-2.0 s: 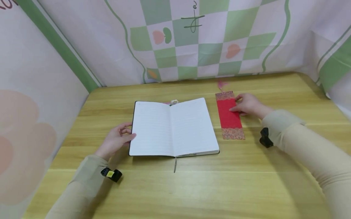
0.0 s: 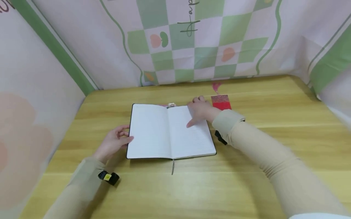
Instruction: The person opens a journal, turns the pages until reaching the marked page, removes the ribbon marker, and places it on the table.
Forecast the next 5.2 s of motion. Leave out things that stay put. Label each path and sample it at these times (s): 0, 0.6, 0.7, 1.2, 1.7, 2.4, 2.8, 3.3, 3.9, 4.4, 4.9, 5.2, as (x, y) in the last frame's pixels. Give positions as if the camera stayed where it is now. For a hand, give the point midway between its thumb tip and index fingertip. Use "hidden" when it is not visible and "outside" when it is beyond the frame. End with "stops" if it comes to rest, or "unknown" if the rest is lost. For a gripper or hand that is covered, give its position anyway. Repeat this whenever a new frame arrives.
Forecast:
right hand: (194, 116) (195, 118) (196, 117) (193, 105) (174, 119) (163, 141) unknown

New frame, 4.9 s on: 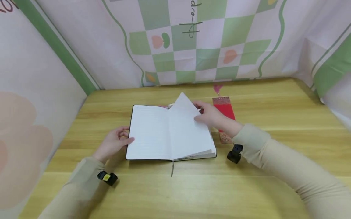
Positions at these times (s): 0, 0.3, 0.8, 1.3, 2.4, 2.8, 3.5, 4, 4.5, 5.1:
right hand: (200, 111) (198, 107) (179, 115) (166, 138) (194, 120) (198, 115) (199, 118) (205, 112) (192, 110) (167, 136)

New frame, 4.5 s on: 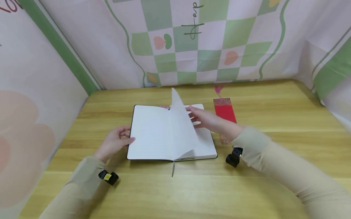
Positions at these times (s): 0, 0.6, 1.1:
right hand: (193, 110) (168, 136) (172, 140)

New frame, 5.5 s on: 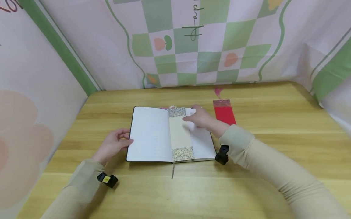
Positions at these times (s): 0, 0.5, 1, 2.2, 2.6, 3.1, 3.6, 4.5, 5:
cream bookmark with patterned ends: (180, 134) (180, 134) (180, 132) (253, 112) (254, 121) (249, 120) stops
right hand: (194, 112) (193, 119) (191, 118) (265, 100) (263, 110) (257, 111) (254, 105) (196, 116) (194, 117)

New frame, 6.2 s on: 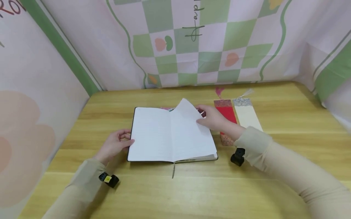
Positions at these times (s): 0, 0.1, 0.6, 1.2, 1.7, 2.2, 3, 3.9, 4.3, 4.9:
left hand: (140, 136) (141, 136) (141, 136) (140, 136) (141, 139) (142, 142) (143, 143) (141, 137) (141, 135) (140, 134)
right hand: (202, 114) (201, 112) (178, 122) (167, 140) (176, 136) (197, 118) (199, 118) (202, 109) (188, 111) (166, 134)

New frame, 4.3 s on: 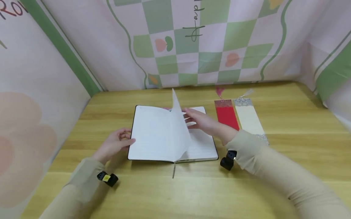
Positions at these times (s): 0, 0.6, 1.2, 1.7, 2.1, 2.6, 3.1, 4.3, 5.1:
right hand: (189, 111) (166, 135) (169, 138) (193, 126) (198, 119) (198, 117) (199, 121) (201, 110) (173, 130)

